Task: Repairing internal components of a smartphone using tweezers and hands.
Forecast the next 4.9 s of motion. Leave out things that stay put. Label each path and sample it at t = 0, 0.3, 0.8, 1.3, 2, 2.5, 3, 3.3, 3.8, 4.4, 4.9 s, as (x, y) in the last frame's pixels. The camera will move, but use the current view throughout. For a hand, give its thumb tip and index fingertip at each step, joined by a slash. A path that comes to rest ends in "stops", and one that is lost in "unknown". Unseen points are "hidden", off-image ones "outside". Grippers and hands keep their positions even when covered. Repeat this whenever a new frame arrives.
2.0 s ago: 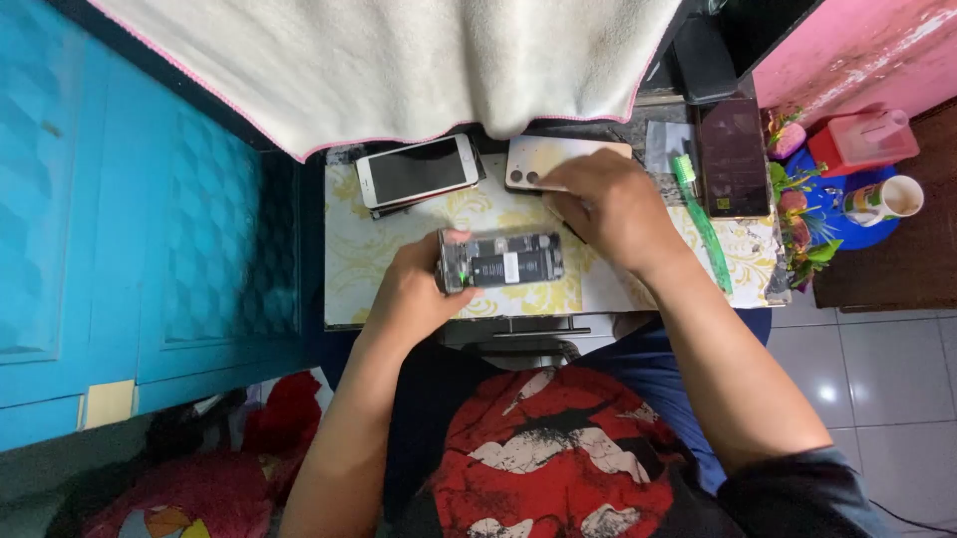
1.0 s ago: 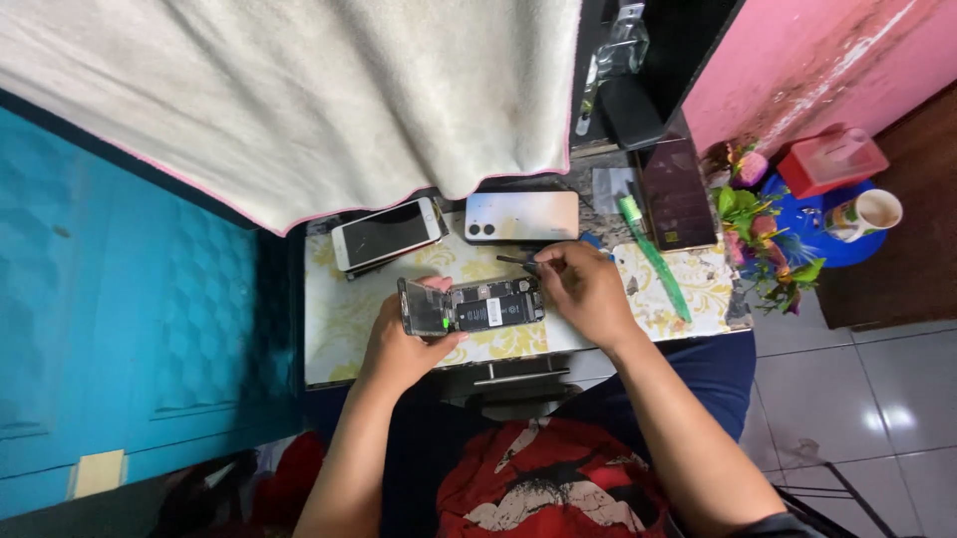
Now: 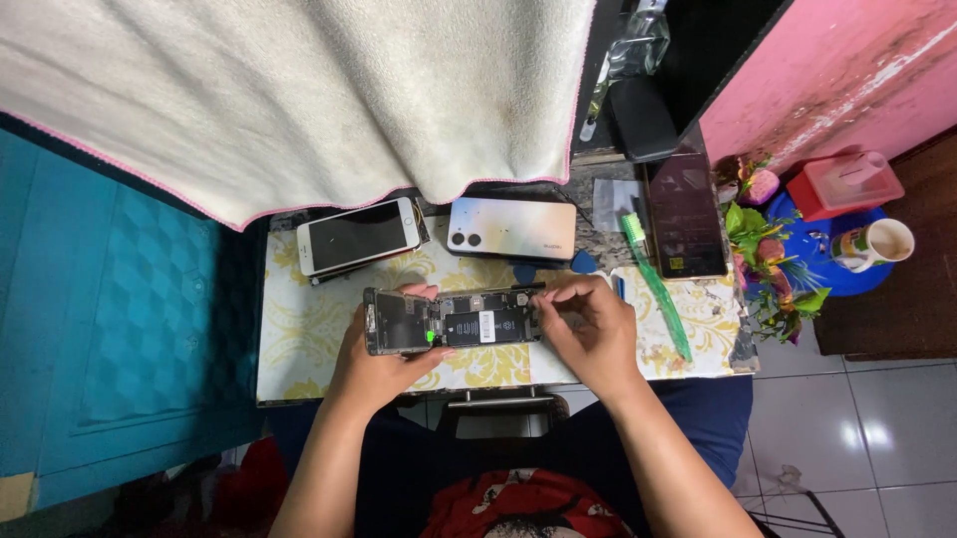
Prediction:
thin dark precision screwdriver: (532, 291) (533, 278) (536, 267) (531, 268) (540, 274) (530, 280) (533, 268) (560, 262) (545, 276) (543, 279) (515, 267)
right hand: (538, 305)/(556, 300) (534, 303)/(552, 299) (536, 302)/(558, 304) (536, 301)/(560, 305) (562, 286)/(551, 273) (542, 284)/(537, 276) (556, 290)/(560, 288) (574, 281)/(570, 271) (571, 287)/(580, 278) (546, 285)/(566, 251) (536, 275)/(526, 255)

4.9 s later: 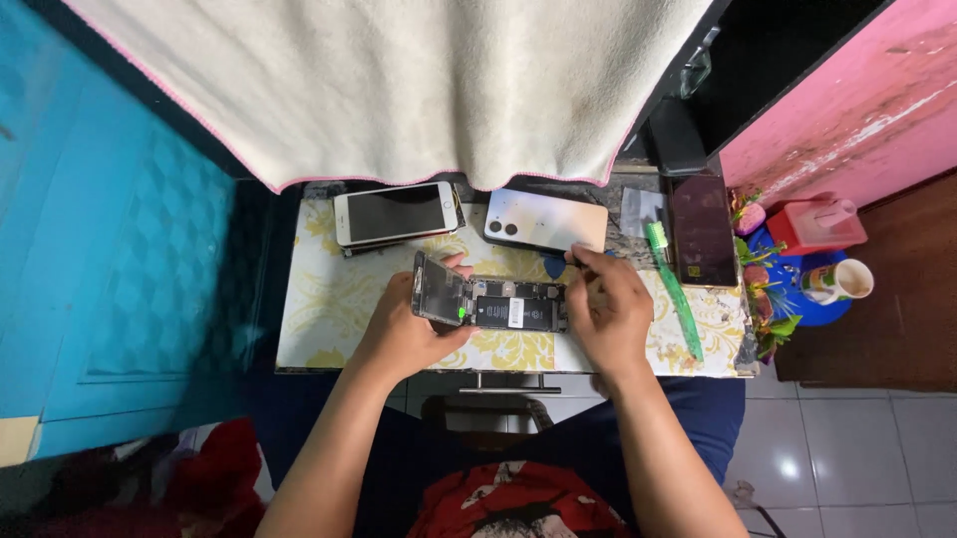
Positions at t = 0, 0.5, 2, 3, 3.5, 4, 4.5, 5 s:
thin dark precision screwdriver: (573, 259) hidden (579, 285) (586, 256) (533, 273) (498, 271) (491, 278) (491, 280)
left hand: (468, 332)/(468, 277) (484, 324)/(456, 246) (476, 328)/(435, 239) stops
right hand: (579, 272)/(574, 251) (568, 281)/(557, 271) (600, 280)/(594, 266) (592, 276)/(603, 243) (531, 278)/(535, 253) (501, 283)/(511, 257) stops

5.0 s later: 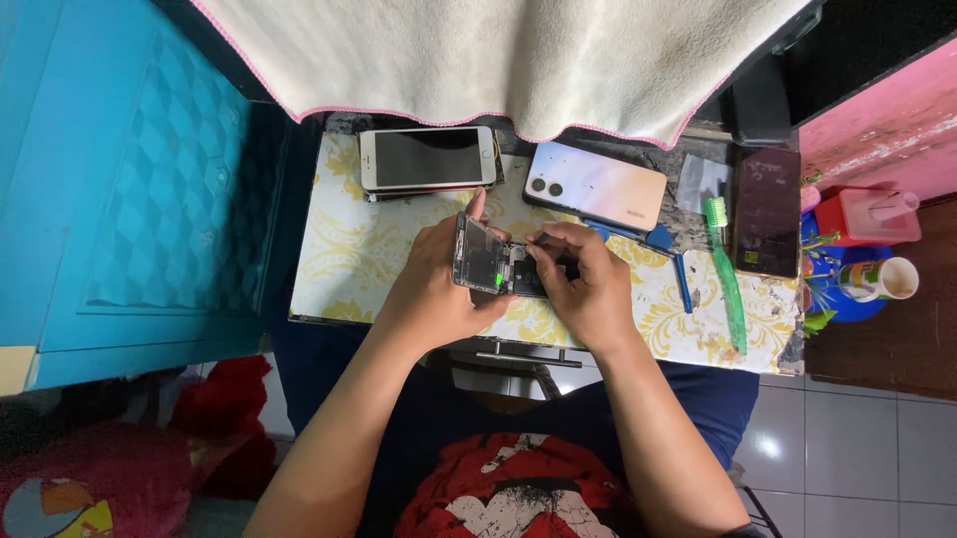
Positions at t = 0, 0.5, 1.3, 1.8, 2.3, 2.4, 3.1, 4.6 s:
thin dark precision screwdriver: (529, 245) (528, 246) (540, 250) (541, 253) (543, 249) (542, 250) (539, 246) (636, 181)
right hand: (541, 251)/(552, 229) (528, 252)/(534, 238) (534, 255)/(540, 244) (534, 256)/(535, 241) (534, 252)/(536, 244) (534, 253)/(536, 245) (536, 252)/(538, 238) (649, 178)/(651, 167)

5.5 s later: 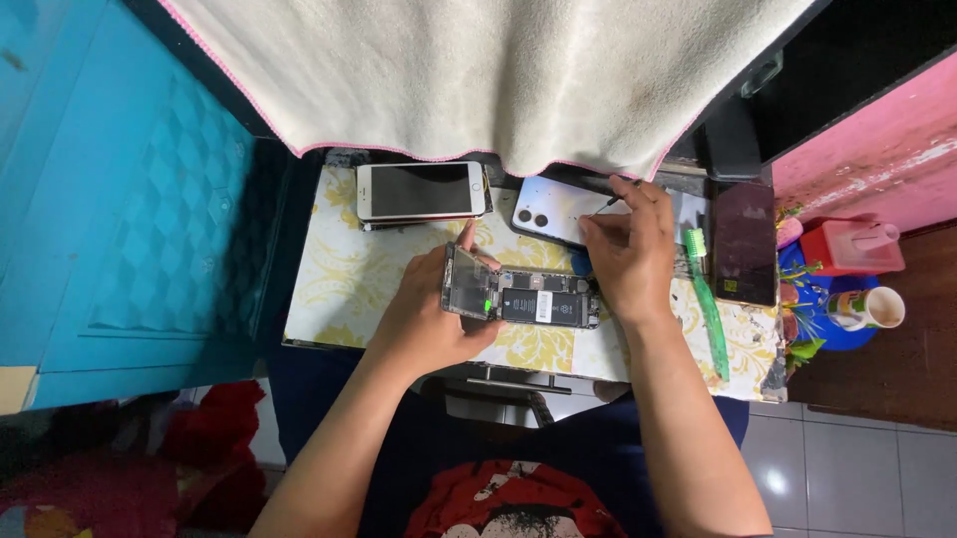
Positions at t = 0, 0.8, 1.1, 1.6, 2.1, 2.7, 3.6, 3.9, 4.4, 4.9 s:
thin dark precision screwdriver: (607, 206) (543, 253) (532, 259) (526, 263) (514, 267) (526, 265) (533, 272) (527, 270) (529, 267) (527, 261)
left hand: (497, 325)/(478, 224) (495, 326)/(474, 224) (497, 325)/(479, 225) (495, 325)/(478, 228) (493, 325)/(489, 245) (497, 326)/(494, 244) (494, 326)/(476, 227) (495, 326)/(474, 224) (494, 327)/(473, 226) (493, 325)/(480, 228)
right hand: (588, 221)/(617, 181) (544, 267)/(560, 242) (535, 270)/(551, 251) (533, 271)/(547, 251) (516, 271)/(523, 258) (523, 266)/(532, 259) (528, 273)/(520, 262) (525, 272)/(518, 264) (527, 273)/(518, 261) (527, 266)/(520, 247)

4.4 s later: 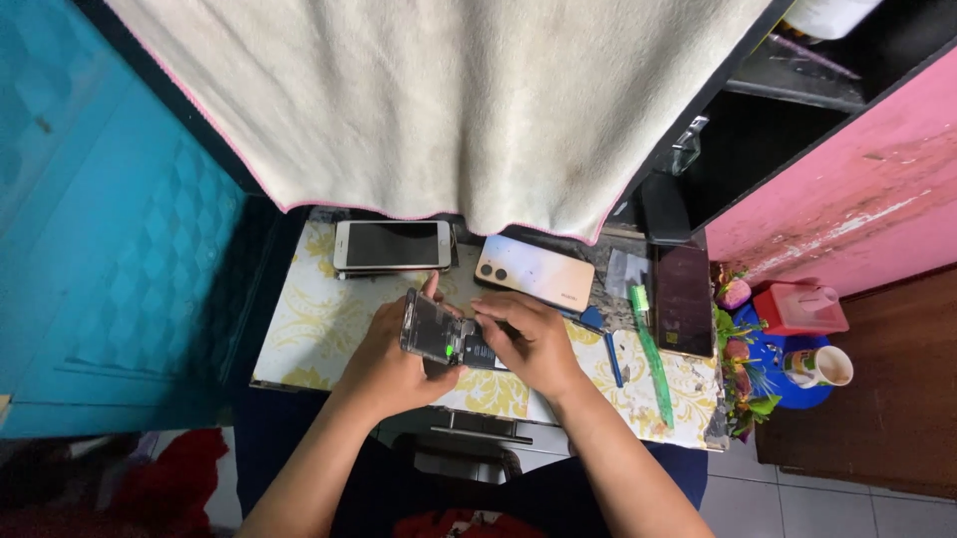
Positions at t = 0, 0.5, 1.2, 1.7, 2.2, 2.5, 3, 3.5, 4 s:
thin dark precision screwdriver: (483, 314) (482, 309) (481, 306) (509, 285) (570, 265) (565, 261) stops
right hand: (481, 319)/(473, 308) (483, 313)/(476, 295) (484, 311)/(483, 289) (517, 291)/(526, 265) (582, 265)/(591, 246) (560, 271)/(579, 244) (543, 274)/(572, 234) (549, 273)/(576, 234) (545, 275)/(580, 233)

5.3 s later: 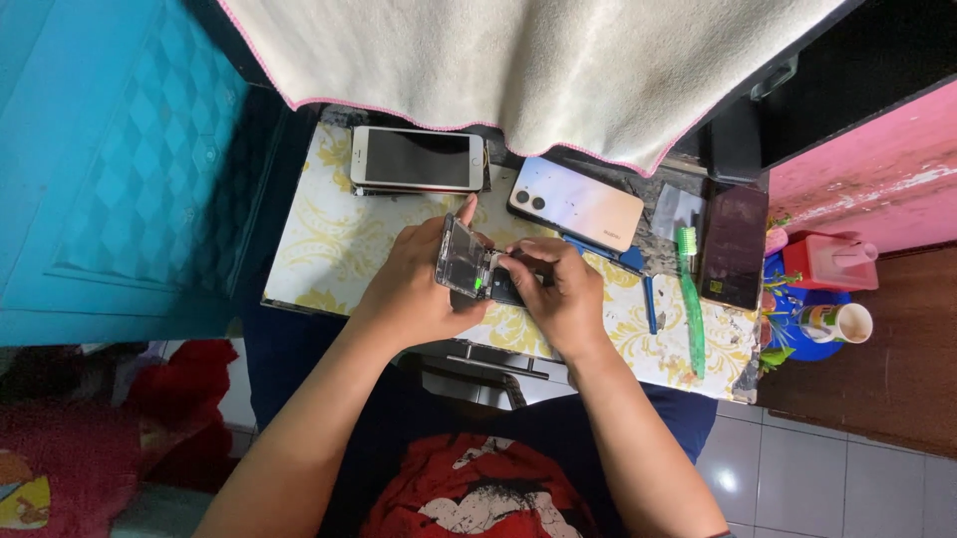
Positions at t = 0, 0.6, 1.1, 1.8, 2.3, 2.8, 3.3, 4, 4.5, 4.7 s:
thin dark precision screwdriver: (508, 254) (504, 259) (503, 259) (501, 265) (500, 261) (495, 257) (507, 254) (512, 250) (612, 195) (644, 184)
left hand: (479, 302)/(471, 203) (481, 303)/(476, 202) (481, 308)/(474, 201) (479, 309)/(471, 201) (481, 311)/(471, 199) (482, 311)/(470, 200) (478, 306)/(477, 202) (484, 308)/(487, 232) (482, 300)/(481, 203) (481, 304)/(481, 204)
right hand: (508, 261)/(528, 250) (497, 261)/(499, 263) (495, 270)/(497, 262) (487, 273)/(490, 267) (494, 272)/(488, 268) (490, 268)/(489, 261) (506, 259)/(508, 240) (525, 257)/(532, 225) (626, 196)/(654, 165) (642, 192)/(671, 164)

